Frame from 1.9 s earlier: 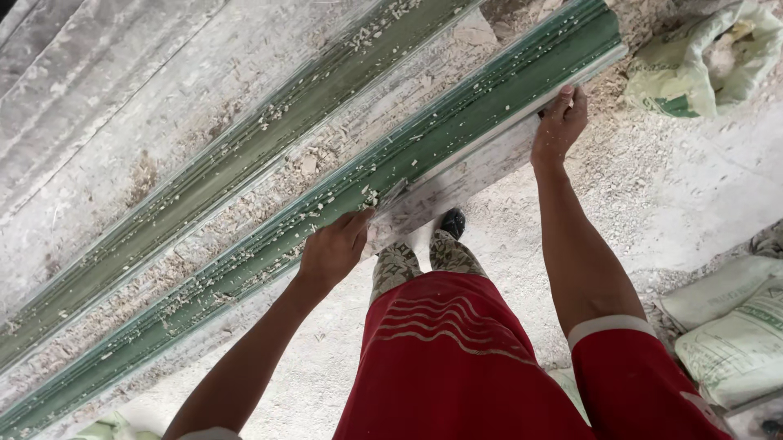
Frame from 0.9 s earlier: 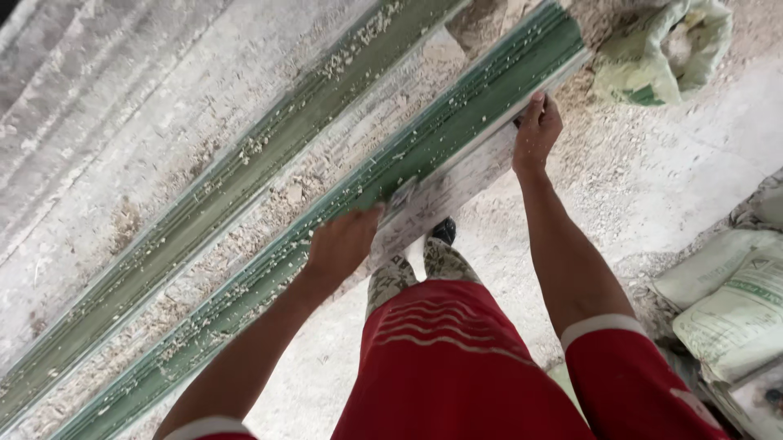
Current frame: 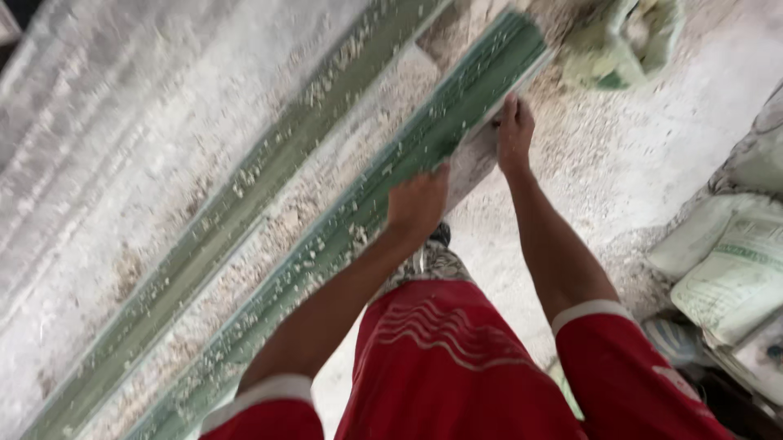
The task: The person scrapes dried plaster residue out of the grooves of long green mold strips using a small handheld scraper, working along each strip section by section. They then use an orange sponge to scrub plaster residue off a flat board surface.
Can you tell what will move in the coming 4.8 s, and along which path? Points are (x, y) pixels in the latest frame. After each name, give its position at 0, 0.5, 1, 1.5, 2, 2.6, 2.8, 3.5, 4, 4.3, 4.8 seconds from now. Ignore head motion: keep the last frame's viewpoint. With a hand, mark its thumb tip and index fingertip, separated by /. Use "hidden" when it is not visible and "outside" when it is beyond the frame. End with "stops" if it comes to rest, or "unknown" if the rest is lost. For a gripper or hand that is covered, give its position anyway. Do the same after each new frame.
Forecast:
dark green mold strip: (343, 226) (336, 229) (344, 222) (335, 226) (315, 256) (160, 438) stops
purple-handled putty knife: (445, 169) (486, 130) (510, 112) (525, 77) (476, 150) (339, 247) (319, 304) outside outside outside outside
left hand: (423, 187)/(427, 169) (460, 148)/(460, 144) (483, 124)/(484, 115) (498, 108)/(495, 104) (453, 180)/(464, 146) (340, 274)/(342, 277) (346, 315)/(324, 302) outside outside outside outside
right hand: (512, 77)/(496, 91) (511, 74)/(491, 71) (504, 83)/(483, 90) (489, 99)/(478, 101) (490, 108)/(475, 104) (519, 173)/(522, 169) (479, 215)/(487, 212) (280, 405)/(291, 390) outside outside outside

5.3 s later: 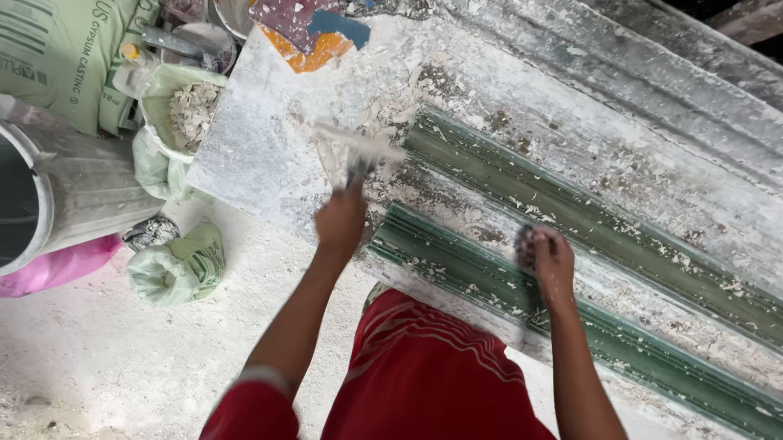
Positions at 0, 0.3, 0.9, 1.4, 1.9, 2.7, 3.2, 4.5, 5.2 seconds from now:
dark green mold strip: (606, 340) (606, 340) (606, 340) (606, 340) (606, 340) (606, 340) (606, 340) (626, 352) (685, 351)
olive green mold strip: (606, 232) (606, 232) (708, 287) (698, 265) (702, 283) (778, 192) (768, 173) (749, 167) (749, 167)
purple-handled putty knife: (357, 174) (360, 114) (345, 128) stops
left hand: (360, 195)/(359, 177) (350, 135)/(348, 117) (412, 143)/(403, 131) (520, 270)/(518, 269) (578, 227)/(607, 222) (618, 112)/(640, 114) (650, 102)/(651, 91) (388, 235)/(377, 218) (539, 411)/(533, 408)
right hand: (539, 236)/(534, 232) (551, 233)/(545, 227) (644, 291)/(625, 292) (670, 226)/(653, 245) (644, 243)/(631, 246) outside outside (636, 372)/(638, 365) (681, 313)/(658, 314)

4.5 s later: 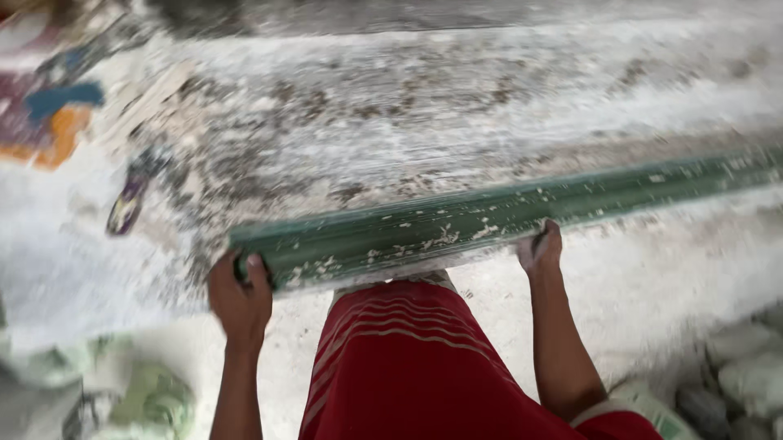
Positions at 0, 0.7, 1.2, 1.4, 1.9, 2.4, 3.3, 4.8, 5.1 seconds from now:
dark green mold strip: (526, 208) (582, 181) (567, 184) (580, 198) (593, 30) outside outside stops
purple-handled putty knife: (135, 192) (135, 192) (135, 192) (135, 192) (135, 192) (135, 192) (135, 192) (90, 184) (78, 221)
left hand: (257, 255)/(240, 247) (486, 303)/(482, 304) (409, 215)/(419, 197) (399, 247)/(409, 220) (363, 90)/(377, 79) (334, 28)/(366, 6) (179, 123)/(118, 103) (100, 213)/(129, 195) (76, 251)/(113, 234)
right hand: (548, 217)/(547, 210) (533, 149)/(521, 162) (525, 186)/(509, 192) (657, 189)/(626, 185) (714, 63)/(708, 67) outside/(656, 13) (455, 115)/(458, 119) (342, 225)/(355, 200) (335, 227)/(350, 203)

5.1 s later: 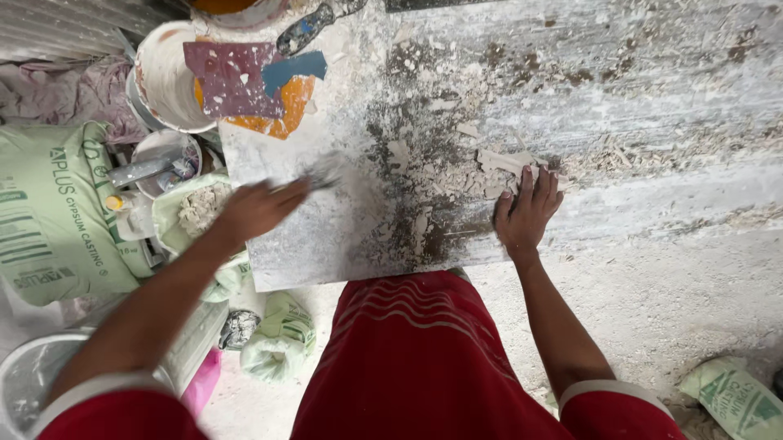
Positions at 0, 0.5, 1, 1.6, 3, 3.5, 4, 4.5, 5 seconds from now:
purple-handled putty knife: (308, 182) (272, 209) (326, 192) (410, 199) (423, 201) (416, 153) (330, 85) (341, 106) (296, 78)
flat orange scraper pad: (275, 116) (275, 116) (275, 116) (275, 116) (275, 116) (284, 107) (274, 102) (227, 137) (186, 146)
left hand: (281, 205)/(309, 191) (256, 226)/(278, 203) (292, 224)/(317, 196) (367, 225)/(398, 204) (411, 215)/(415, 203) (299, 116)/(296, 115) (293, 104)/(286, 104) (257, 166)/(251, 168) (203, 171)/(187, 168)
right hand: (507, 192)/(527, 167) (503, 195)/(519, 169) (504, 190)/(519, 162) (527, 228)/(544, 204) (440, 232)/(433, 229) (404, 167)/(409, 168) (340, 118)/(342, 91) (342, 130)/(348, 123) (306, 102)/(309, 85)

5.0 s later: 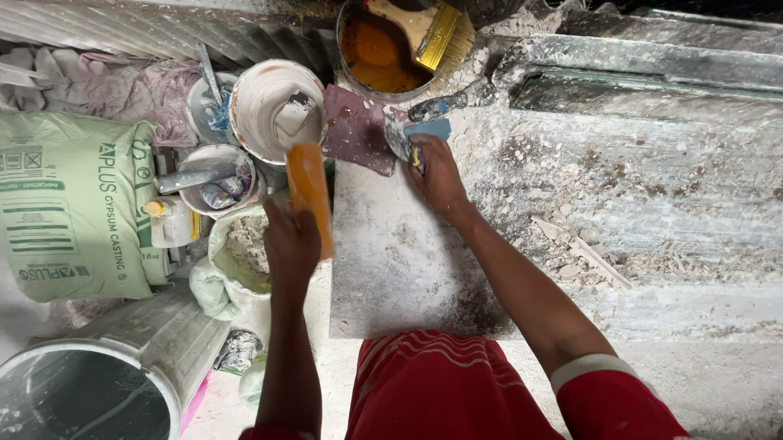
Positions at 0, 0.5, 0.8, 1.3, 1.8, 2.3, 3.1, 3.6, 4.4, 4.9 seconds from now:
purple-handled putty knife: (407, 147) (389, 172) (396, 184) (429, 158) (423, 145) (410, 158) (395, 224) (378, 201) (401, 164) (363, 151)
flat orange scraper pad: (311, 198) (320, 143) (315, 178) (325, 165) (323, 131) (274, 136) (411, 146) (458, 95) (320, 140) (303, 207)
maroon plastic sheet: (360, 130) (360, 130) (349, 150) (373, 146) stops
small blue profile scraper: (429, 128) (425, 144) (407, 158) hidden hidden hidden (401, 197) (406, 204) (413, 215) (413, 215)
blue-and-black-handled putty knife: (448, 104) (448, 104) (448, 104) (448, 104) (448, 104) (446, 103) (471, 192) hidden hidden (410, 117)
left hand: (301, 214)/(285, 208) (326, 150)/(319, 149) (320, 161)/(307, 172) (341, 143)/(322, 151) (318, 146)/(315, 146) (266, 173)/(235, 154) (378, 174)/(392, 146) (422, 134)/(424, 121) (300, 168)/(297, 159) (296, 236)/(286, 224)
right hand: (406, 166)/(412, 152) (406, 176)/(403, 159) (414, 188)/(412, 176) (431, 165)/(432, 144) (431, 152)/(434, 144) (410, 170)/(415, 143) (413, 214)/(415, 203) (394, 206)/(392, 192) (421, 171)/(415, 150) (385, 149)/(379, 130)

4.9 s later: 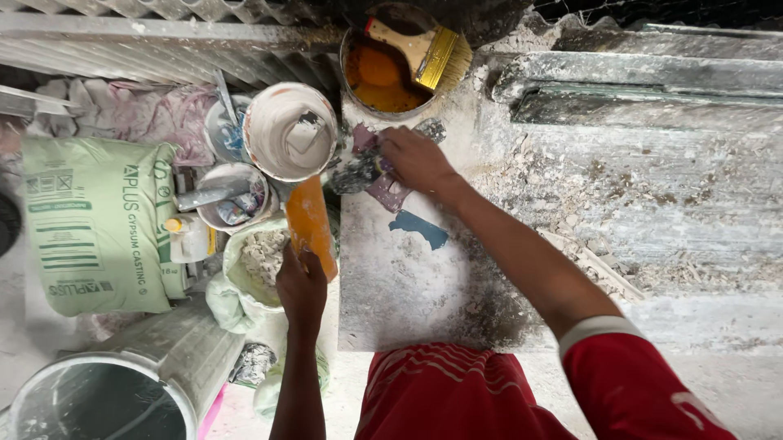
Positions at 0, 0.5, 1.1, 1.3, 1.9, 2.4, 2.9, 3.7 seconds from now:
purple-handled putty knife: (369, 167) (429, 240) (472, 163) (458, 170) (618, 278) (664, 234) (543, 156) (467, 207)
flat orange scraper pad: (311, 224) (362, 200) (363, 189) (372, 193) (479, 143) (475, 163) (497, 228) (616, 246)
small blue profile scraper: (420, 229) (420, 235) (431, 180) (405, 171) stops
left hand: (306, 251)/(296, 240) (355, 237)/(350, 220) (355, 226)/(346, 214) (367, 232)/(358, 214) (481, 177)/(473, 165) (470, 189)/(467, 185) (493, 259)/(490, 251) (611, 259)/(601, 228)
right hand: (391, 165)/(385, 147) (434, 249)/(436, 237) (431, 174)/(432, 179) (426, 186)/(422, 191) (575, 269)/(568, 275) (623, 241)/(626, 237) (524, 158)/(530, 141) (688, 298)/(685, 286)

